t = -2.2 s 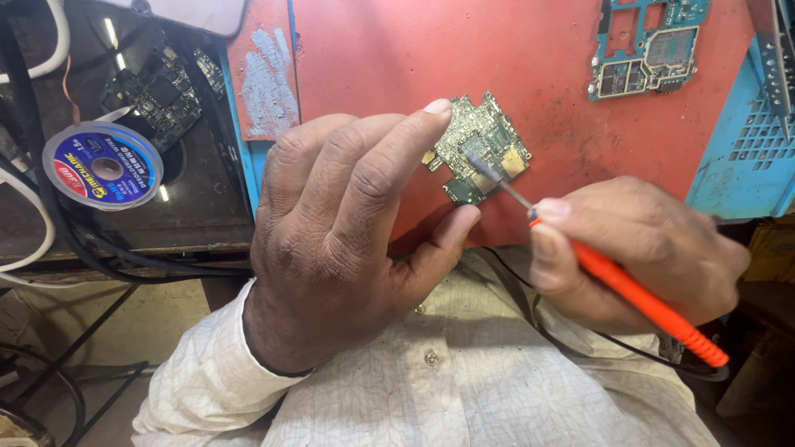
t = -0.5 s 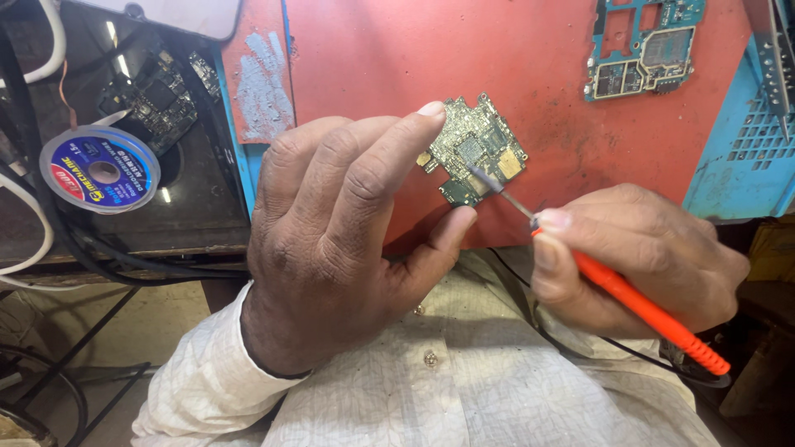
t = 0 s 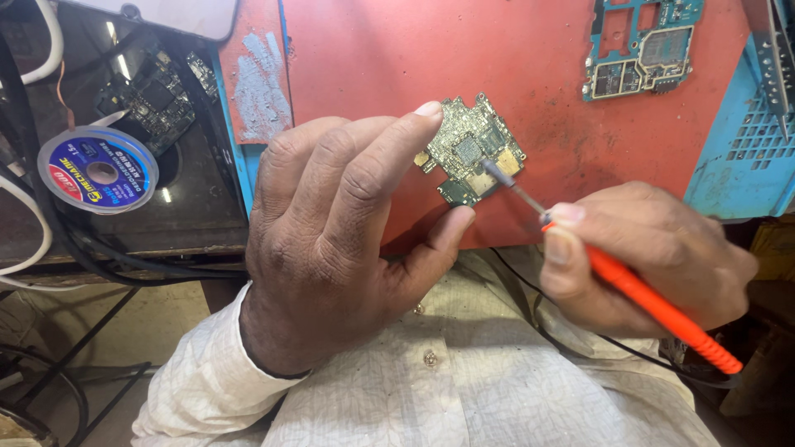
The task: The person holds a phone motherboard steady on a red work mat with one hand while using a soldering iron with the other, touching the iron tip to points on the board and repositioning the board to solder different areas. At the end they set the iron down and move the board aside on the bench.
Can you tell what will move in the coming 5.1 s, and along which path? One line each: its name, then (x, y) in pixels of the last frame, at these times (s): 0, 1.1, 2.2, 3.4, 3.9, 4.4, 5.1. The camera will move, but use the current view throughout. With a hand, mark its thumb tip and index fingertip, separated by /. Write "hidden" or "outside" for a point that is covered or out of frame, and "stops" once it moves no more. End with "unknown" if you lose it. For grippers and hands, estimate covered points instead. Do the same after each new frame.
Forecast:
green and gold phone motherboard: (471, 149) (444, 138) (455, 134) stops
orange-handled soldering iron: (610, 268) (608, 263) (588, 251) (587, 249) (580, 249) (573, 251) (572, 248)
left hand: (457, 206)/(426, 113) (457, 210)/(391, 76) (435, 202)/(386, 83) stops
right hand: (553, 226)/(576, 209) (558, 221)/(580, 201) (526, 212)/(547, 197) (522, 206)/(542, 190) stops

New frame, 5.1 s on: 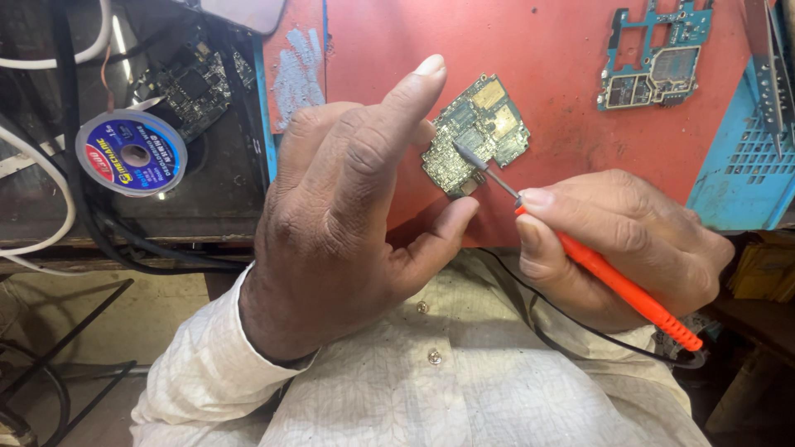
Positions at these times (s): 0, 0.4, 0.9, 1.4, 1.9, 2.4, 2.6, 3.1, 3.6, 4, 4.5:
right hand: (529, 211)/(551, 193) (531, 210)/(553, 190) (522, 213)/(545, 193) (522, 218)/(542, 197) (527, 210)/(550, 193) (513, 222)/(534, 200) stops

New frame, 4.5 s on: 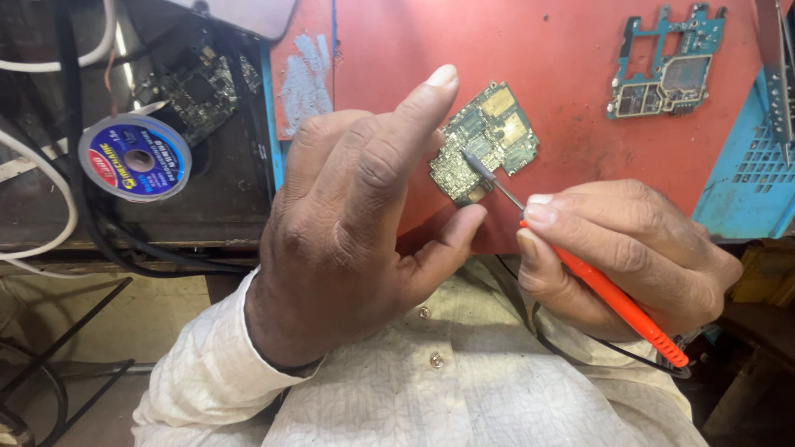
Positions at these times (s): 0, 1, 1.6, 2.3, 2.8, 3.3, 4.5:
orange-handled soldering iron: (576, 264) (578, 266) (577, 265) (583, 266) (583, 262) (584, 262) (630, 272)
right hand: (518, 228)/(544, 206) (518, 230)/(543, 208) (520, 227)/(544, 206) (525, 229)/(547, 207) (528, 224)/(552, 207) (527, 225)/(554, 206) (569, 238)/(593, 201)

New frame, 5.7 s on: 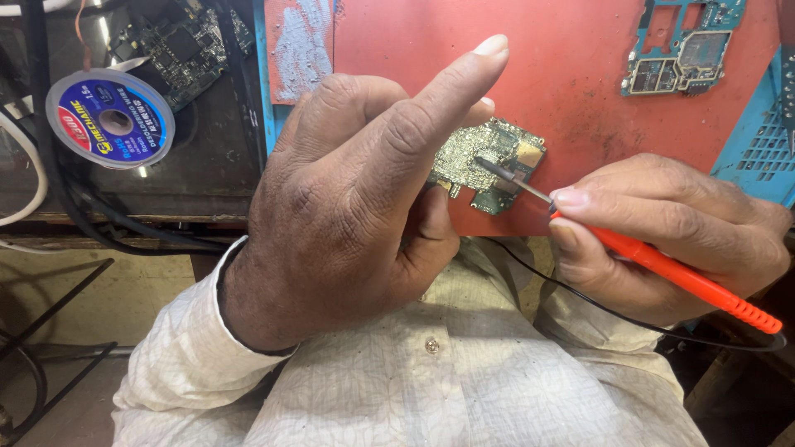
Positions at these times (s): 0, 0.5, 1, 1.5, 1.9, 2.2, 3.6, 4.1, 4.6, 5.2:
green and gold phone motherboard: (486, 161) (485, 160) (485, 160) (487, 142) (489, 148) stops
orange-handled soldering iron: (626, 246) (633, 240) (631, 241) (664, 264) (584, 260) (583, 265) (575, 269) (587, 265) (589, 261) (582, 266)
left hand: (393, 189)/(470, 67) (392, 188)/(473, 68) (397, 189)/(473, 67) (487, 201)/(465, 58) (475, 210)/(458, 64) (467, 209)/(455, 70) (478, 219)/(425, 164) stops
right hand: (553, 225)/(578, 193) (562, 227)/(580, 190) (556, 214)/(578, 179) (613, 238)/(635, 189) (530, 237)/(564, 215) (530, 236)/(564, 217) (523, 243)/(556, 221) (526, 237)/(557, 213) (524, 239)/(548, 221) (524, 232)/(556, 209)

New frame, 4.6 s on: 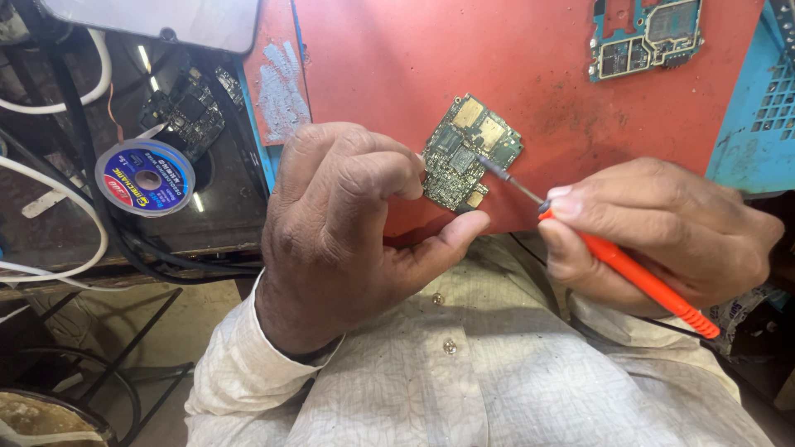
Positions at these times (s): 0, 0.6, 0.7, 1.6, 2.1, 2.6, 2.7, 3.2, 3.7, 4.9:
orange-handled soldering iron: (599, 247) (589, 254) (590, 251) (581, 250) (574, 251) (581, 244) (583, 240) (578, 243) (587, 240) (594, 232)
right hand: (533, 232)/(548, 213) (530, 226)/(553, 200) (529, 234)/(551, 210) (525, 233)/(547, 208) (521, 226)/(544, 206) (527, 219)/(548, 194) (524, 225)/(545, 202) (526, 222)/(556, 195) stops

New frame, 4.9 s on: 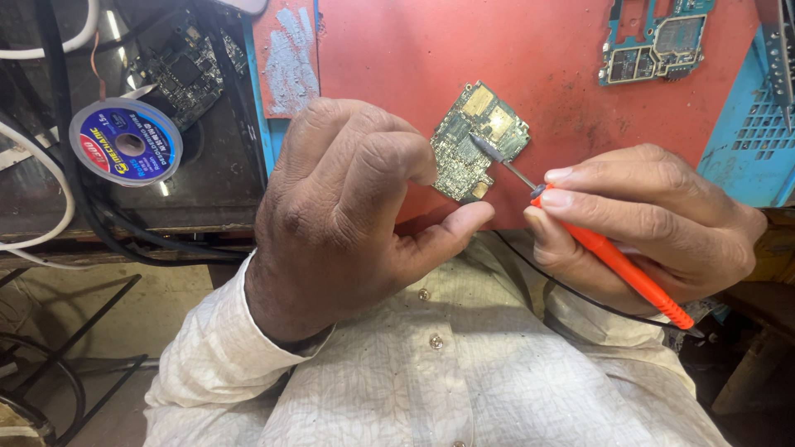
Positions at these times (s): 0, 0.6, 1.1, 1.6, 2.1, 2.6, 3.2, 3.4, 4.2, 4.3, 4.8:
orange-handled soldering iron: (584, 235) (583, 236) (582, 235) (582, 235) (584, 236) (587, 234) (582, 235) (583, 236) (612, 231) stops
right hand: (526, 224)/(552, 199) (527, 220)/(558, 195) (527, 221)/(557, 193) (524, 219)/(554, 193) (526, 223)/(555, 195) (526, 221)/(556, 193) (526, 219)/(556, 193) (534, 222)/(564, 196) (554, 202)/(580, 177) (554, 213)/(576, 183) (553, 212)/(573, 177)

